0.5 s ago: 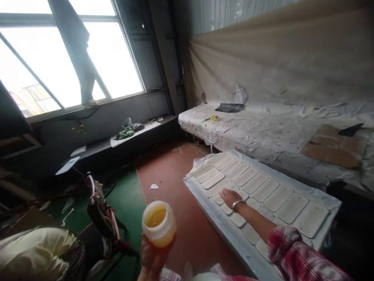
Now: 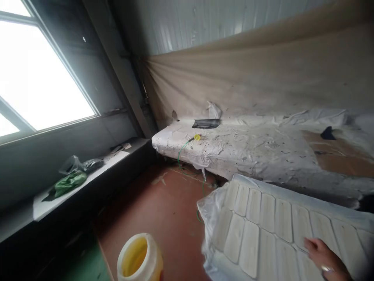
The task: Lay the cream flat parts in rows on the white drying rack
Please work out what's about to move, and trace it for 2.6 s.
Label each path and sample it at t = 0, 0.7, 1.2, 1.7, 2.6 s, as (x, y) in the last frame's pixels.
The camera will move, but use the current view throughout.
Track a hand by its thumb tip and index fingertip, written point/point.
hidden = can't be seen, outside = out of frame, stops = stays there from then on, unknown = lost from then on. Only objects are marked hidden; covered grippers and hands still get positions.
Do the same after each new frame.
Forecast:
white plastic cup of amber liquid: (140, 261) (149, 151) (165, 133) (175, 128) (188, 129)
metal spray gun with yellow lid and green hose: (195, 138) (195, 138) (195, 133) (195, 129) (194, 120)
left hand: outside/(139, 265) (145, 151)/(148, 149) (162, 133)/(164, 130) (174, 127)/(176, 125) (187, 127)/(190, 130)

